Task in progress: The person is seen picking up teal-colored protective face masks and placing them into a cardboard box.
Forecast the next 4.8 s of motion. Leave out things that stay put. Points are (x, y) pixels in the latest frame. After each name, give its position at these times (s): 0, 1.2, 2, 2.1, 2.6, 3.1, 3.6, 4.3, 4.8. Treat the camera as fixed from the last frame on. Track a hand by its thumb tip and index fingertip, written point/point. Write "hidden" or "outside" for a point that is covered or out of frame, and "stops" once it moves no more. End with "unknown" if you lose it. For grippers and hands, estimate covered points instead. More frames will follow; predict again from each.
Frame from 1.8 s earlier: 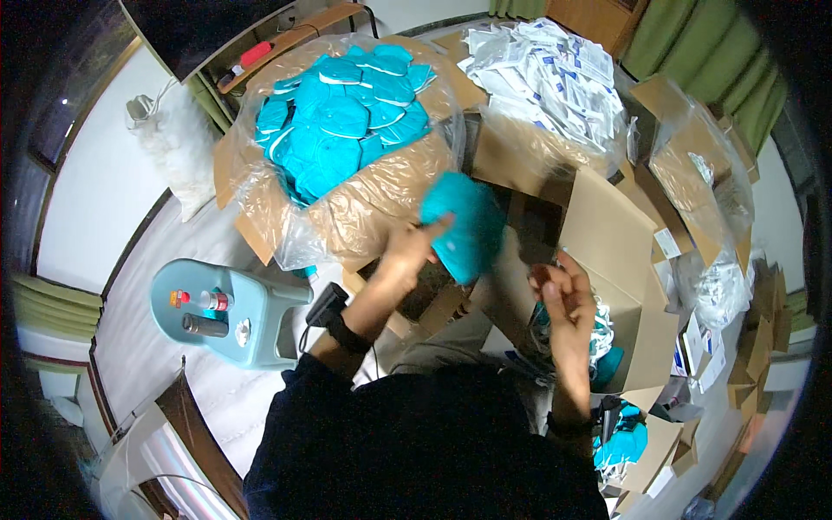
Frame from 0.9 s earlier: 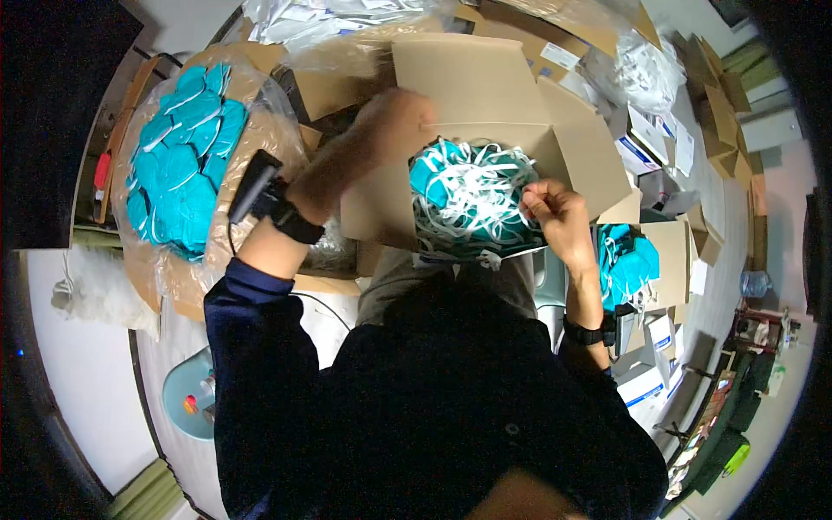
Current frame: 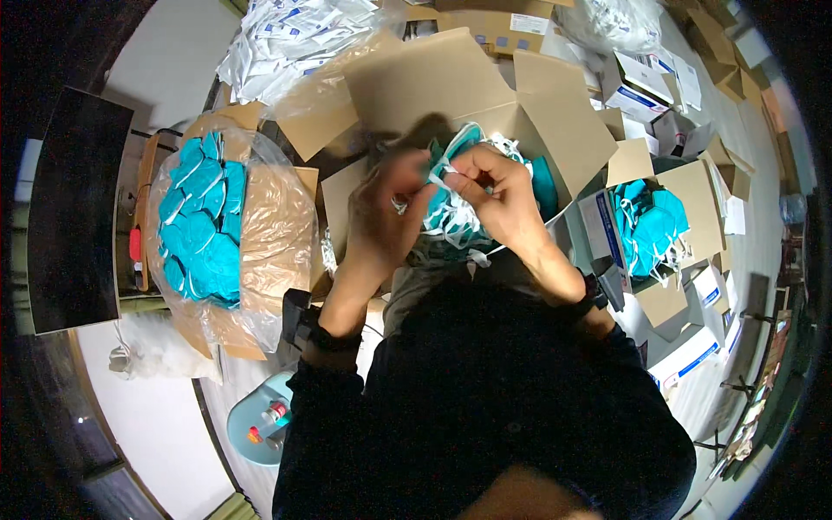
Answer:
teal face mask: (446, 169) (386, 141) (437, 193) (392, 161) (447, 206) (332, 151) (391, 249) (410, 251) (356, 246)
teal face mask: hidden (409, 184) (409, 184) (409, 184) (409, 184) (409, 184) (412, 185) (437, 176) (435, 230)
left hand: (436, 188)/(423, 159) (358, 148)/(363, 164) (419, 165)/(414, 159) (352, 151)/(350, 149) (433, 189)/(439, 180) (287, 155)/(294, 143) (401, 182)/(383, 181) (419, 206)/(415, 210) (388, 218)/(405, 198)
right hand: (451, 181)/(458, 176) (494, 236)/(495, 240) (457, 179)/(454, 177) (482, 196)/(480, 196) (463, 190)/(454, 183) (506, 145)/(498, 134) (426, 172)/(422, 166) (478, 148)/(479, 142) (493, 139)/(481, 121)

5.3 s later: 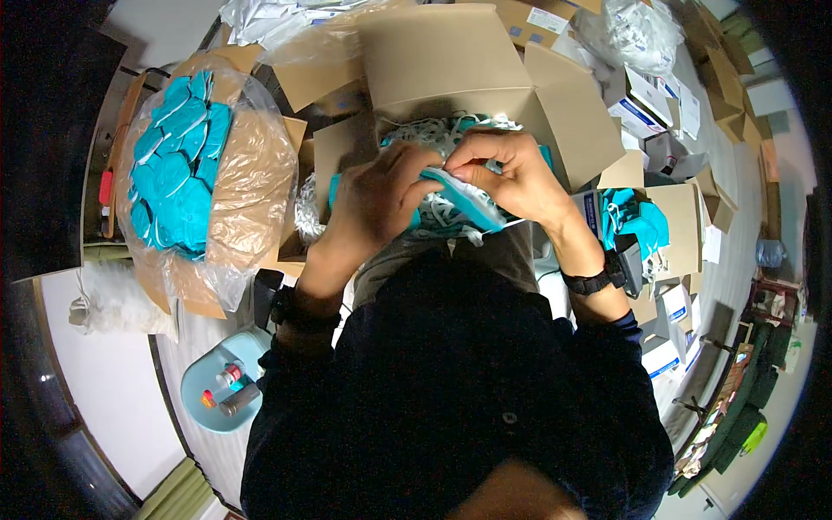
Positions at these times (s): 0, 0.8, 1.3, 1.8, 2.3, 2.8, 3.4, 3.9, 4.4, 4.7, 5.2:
teal face mask: (370, 201) (355, 209) (356, 252) (385, 208) (246, 155) (430, 166) (429, 165) (442, 164) (449, 205) (411, 211) (441, 198)
teal face mask: (462, 198) (440, 198) (382, 211) (385, 100) (207, 116) (446, 144) (437, 154) (455, 154) (462, 197) (425, 201) (455, 190)
teal face mask: hidden hidden hidden hidden hidden hidden (463, 104) (477, 103) (479, 123) (448, 127) (487, 180)
left hand: (424, 176)/(430, 167) (395, 211)/(408, 202) (322, 196)/(310, 207) (351, 132)/(339, 140) (184, 135)/(193, 128) (443, 96)/(439, 107) (437, 98)/(429, 89) (461, 91)/(449, 76) (477, 137)/(461, 141) (421, 128)/(408, 135) (448, 153)/(466, 141)
right hand: (456, 173)/(454, 169) (488, 165)/(468, 123) (524, 143)/(525, 145) (414, 160)/(405, 155) (459, 212)/(455, 209) (474, 129)/(482, 126) (535, 138)/(531, 123) (502, 133)/(505, 130) (494, 128)/(492, 128) (565, 104)/(559, 101) (478, 156)/(466, 136)

